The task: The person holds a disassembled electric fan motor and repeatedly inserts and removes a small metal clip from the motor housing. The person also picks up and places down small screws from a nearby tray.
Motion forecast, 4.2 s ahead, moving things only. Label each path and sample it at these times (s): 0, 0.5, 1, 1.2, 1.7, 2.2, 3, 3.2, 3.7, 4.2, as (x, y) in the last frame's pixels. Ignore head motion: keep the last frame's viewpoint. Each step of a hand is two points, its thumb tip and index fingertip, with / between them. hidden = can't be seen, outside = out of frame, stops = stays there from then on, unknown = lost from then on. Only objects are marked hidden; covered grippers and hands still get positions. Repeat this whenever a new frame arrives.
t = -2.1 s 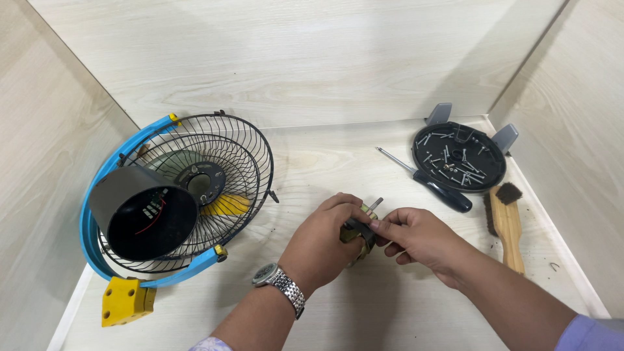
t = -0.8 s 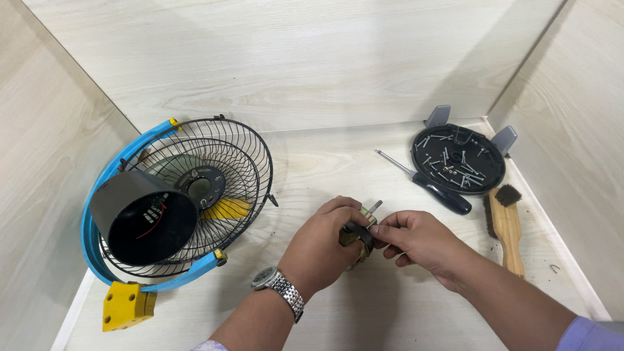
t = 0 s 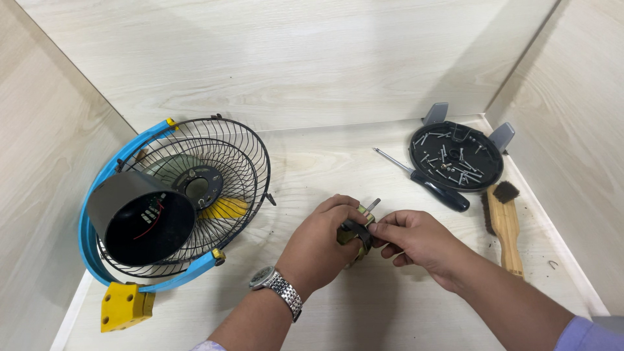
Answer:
left hand: (358, 245)/(361, 225) (357, 243)/(361, 224) (357, 243)/(357, 222) (353, 243)/(355, 220) (337, 248)/(357, 232) (344, 249)/(348, 219) (346, 254)/(346, 219) stops
right hand: (371, 226)/(374, 239) (370, 225)/(375, 239) (374, 228)/(373, 225) (372, 237)/(375, 234) (378, 251)/(366, 242) (374, 249)/(361, 205) (376, 245)/(359, 225) (373, 241)/(357, 226) (370, 250)/(362, 228) (367, 253)/(358, 230)

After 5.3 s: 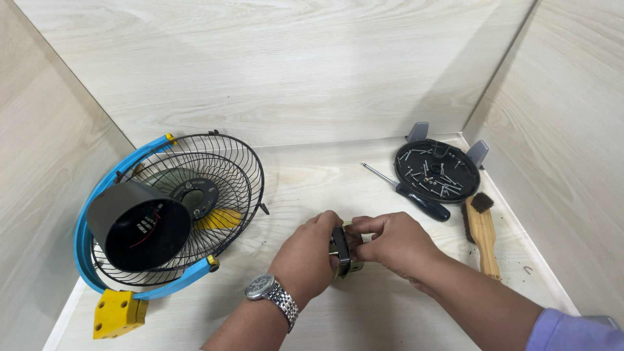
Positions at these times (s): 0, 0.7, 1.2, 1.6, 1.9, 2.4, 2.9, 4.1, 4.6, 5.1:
right hand: (350, 255)/(347, 234) (353, 262)/(345, 238) (352, 258)/(346, 238) (356, 264)/(344, 235) (352, 266)/(343, 237) (352, 263)/(343, 241) (352, 263)/(347, 246) (358, 273)/(358, 261) (353, 266)/(362, 269) (356, 269)/(344, 239)

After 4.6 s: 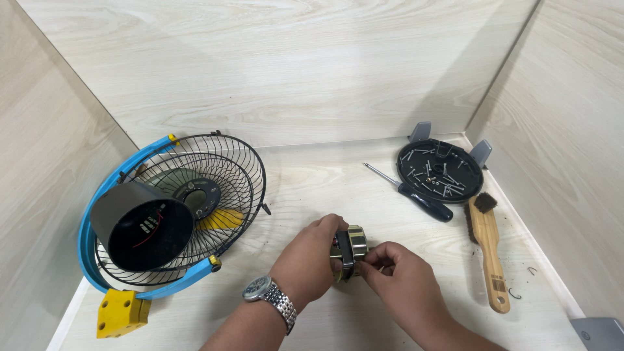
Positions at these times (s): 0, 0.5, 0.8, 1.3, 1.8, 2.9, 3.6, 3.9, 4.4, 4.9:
right hand: (356, 266)/(365, 270) (359, 270)/(347, 239) (359, 266)/(348, 250) (362, 268)/(348, 253) (363, 267)/(348, 258) (361, 277)/(361, 262) (363, 278)/(361, 265) (362, 272)/(360, 260) (357, 276)/(344, 239) (359, 269)/(347, 246)

